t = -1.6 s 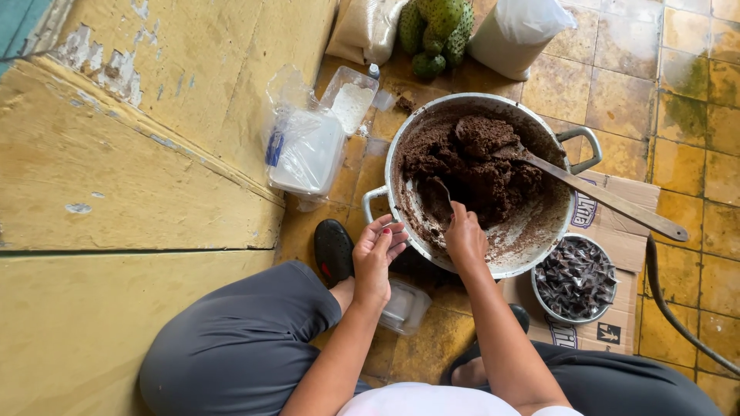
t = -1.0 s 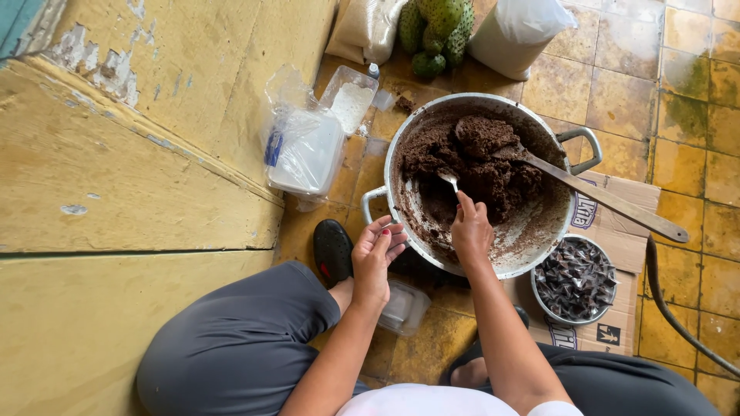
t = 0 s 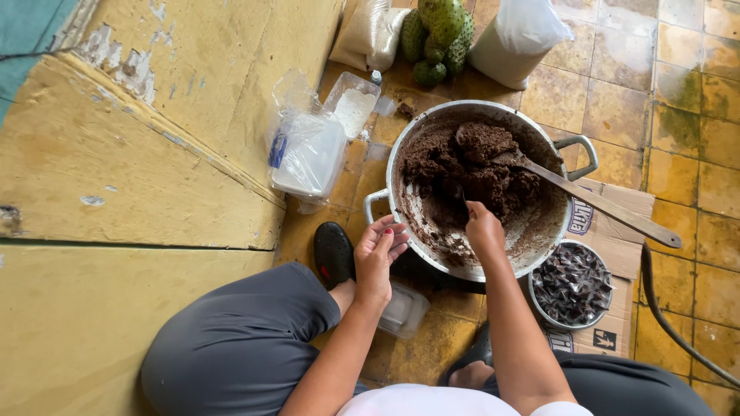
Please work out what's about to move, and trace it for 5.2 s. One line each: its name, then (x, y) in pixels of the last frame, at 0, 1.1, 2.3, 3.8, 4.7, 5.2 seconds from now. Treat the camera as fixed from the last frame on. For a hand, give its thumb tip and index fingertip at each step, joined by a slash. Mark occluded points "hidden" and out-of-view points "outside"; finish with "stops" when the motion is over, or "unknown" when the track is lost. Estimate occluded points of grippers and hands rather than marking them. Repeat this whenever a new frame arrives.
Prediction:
small metal spoon: (465, 199) (449, 222) (446, 223) (454, 216) (412, 245) (415, 255)
right hand: (475, 215)/(468, 204) (452, 223)/(460, 227) (454, 233)/(456, 237) (473, 232)/(462, 224) (441, 255)/(432, 239) (440, 261)/(432, 245)

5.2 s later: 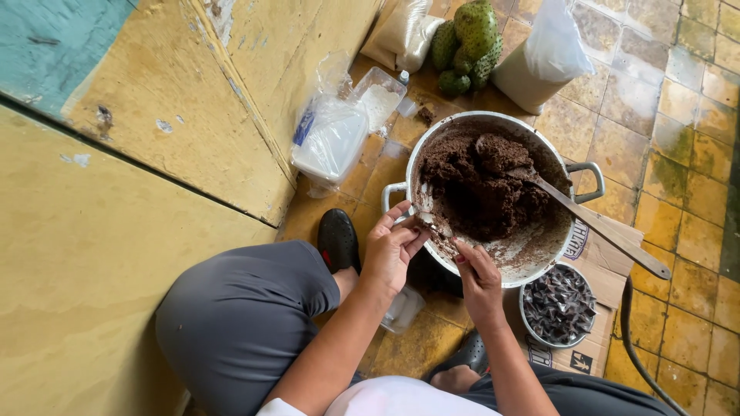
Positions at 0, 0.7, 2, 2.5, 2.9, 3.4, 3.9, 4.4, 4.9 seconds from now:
small metal spoon: (451, 239) (459, 239) (462, 237) (484, 220) (482, 245) (517, 252) stops
clear plastic wrapper with a portion of brown paste: (417, 226) (418, 221) (419, 222) (421, 224) (434, 233) (450, 250) (450, 255) (445, 253) (451, 247)
left hand: (417, 230)/(409, 202) (412, 232)/(403, 206) (413, 235)/(406, 202) (414, 234)/(410, 203) (421, 235)/(427, 219) (434, 247)/(445, 239) (435, 248)/(444, 245) (433, 247)/(442, 243) (438, 257)/(447, 236)
right hand: (457, 257)/(451, 240) (462, 255)/(460, 239) (468, 253)/(465, 236) (495, 249)/(490, 232) (481, 250)/(477, 243) (463, 259)/(463, 246) (466, 264)/(458, 243) (463, 260)/(450, 242) (468, 256)/(458, 240)

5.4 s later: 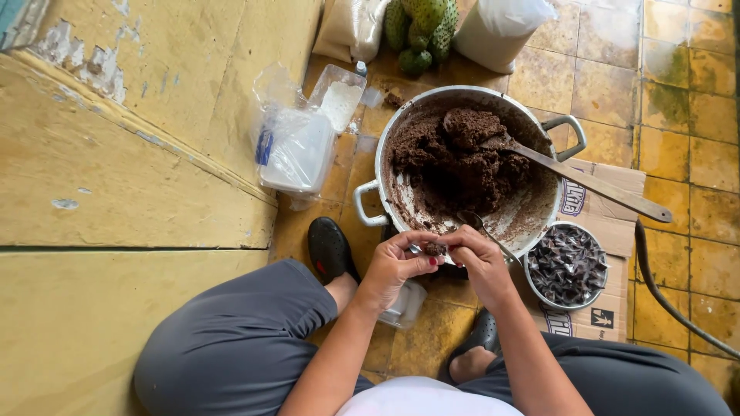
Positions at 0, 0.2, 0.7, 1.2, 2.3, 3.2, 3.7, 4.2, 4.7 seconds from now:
clear plastic wrapper with a portion of brown paste: (432, 248) (434, 248) (435, 248) (442, 250) (448, 264) (440, 245) (433, 240) (437, 254) (436, 248)
left hand: (440, 261)/(437, 237) (439, 259)/(436, 239) (432, 250)/(429, 235) (435, 253)/(435, 240) (441, 265)/(446, 254) (435, 249)/(436, 237) (424, 237)/(427, 226) (425, 245)/(430, 243) (426, 242)/(429, 240)
right hand: (452, 249)/(437, 239) (452, 251)/(439, 237) (446, 250)/(444, 246) (454, 254)/(459, 226) (465, 264)/(430, 228) (449, 244)/(451, 244) (437, 244)/(436, 235) (443, 242)/(438, 246) (446, 243)/(445, 234)

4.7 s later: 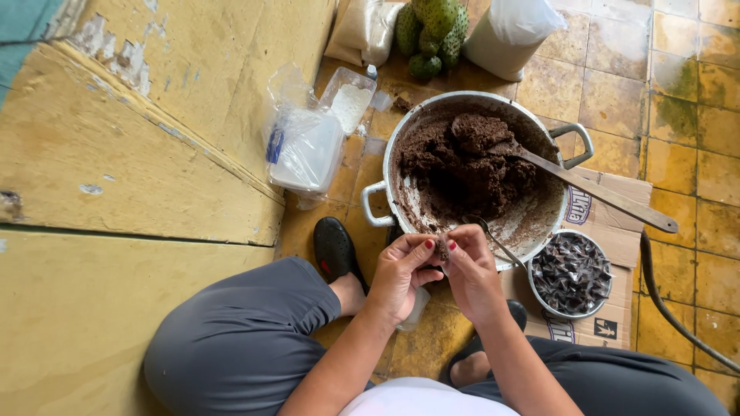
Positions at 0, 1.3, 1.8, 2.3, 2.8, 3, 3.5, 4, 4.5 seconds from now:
left hand: (431, 242)/(434, 240) (432, 240)/(435, 232) (435, 242)/(437, 235) (434, 242)/(435, 233) (433, 245)/(436, 236) (430, 240)/(434, 234) (423, 239)/(420, 244) (436, 253)/(438, 236) (432, 249)/(435, 238)
right hand: (451, 243)/(450, 235) (448, 247)/(447, 236) (447, 244)/(447, 237) (450, 243)/(446, 236) (456, 246)/(447, 239) (454, 239)/(439, 231) (452, 239)/(448, 241) (467, 236)/(465, 239) (455, 246)/(453, 242)

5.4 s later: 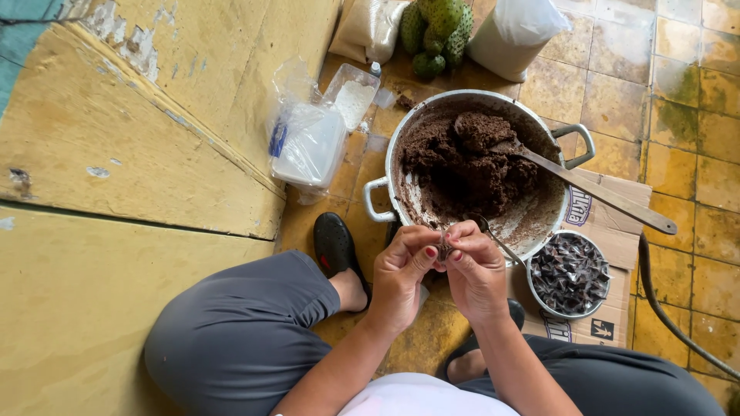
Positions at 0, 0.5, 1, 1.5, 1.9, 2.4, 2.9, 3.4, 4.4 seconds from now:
left hand: (435, 245)/(439, 236) (438, 253)/(436, 250) (441, 256)/(444, 242) (438, 253)/(440, 244) (438, 249)/(440, 239) (437, 249)/(439, 243) (438, 249)/(440, 243) (424, 238)/(421, 226) (444, 258)/(443, 246)

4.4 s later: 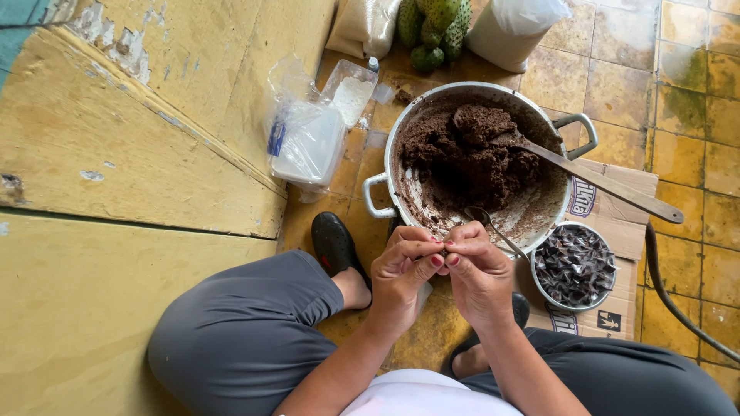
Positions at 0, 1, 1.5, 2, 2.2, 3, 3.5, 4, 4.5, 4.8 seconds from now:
clear plastic wrapper with a portion of brown paste: (444, 252) (438, 237) (436, 234) (440, 233) (441, 232) (603, 251) hidden hidden hidden hidden
left hand: (442, 254)/(441, 242) (433, 238)/(435, 232) (435, 236)/(432, 224) (436, 237)/(435, 220) (439, 239)/(437, 222) (400, 224)/(386, 198) (397, 224)/(384, 198) (402, 231)/(382, 201) (395, 237)/(380, 202) (390, 237)/(365, 206)
right hand: (448, 253)/(448, 245) (440, 237)/(438, 231) (443, 233)/(440, 226) (452, 230)/(450, 223) (455, 234)/(452, 227) (612, 252)/(615, 251) (558, 268)/(562, 266) (585, 269)/(595, 254) (579, 235)/(589, 223) (554, 250)/(563, 236)

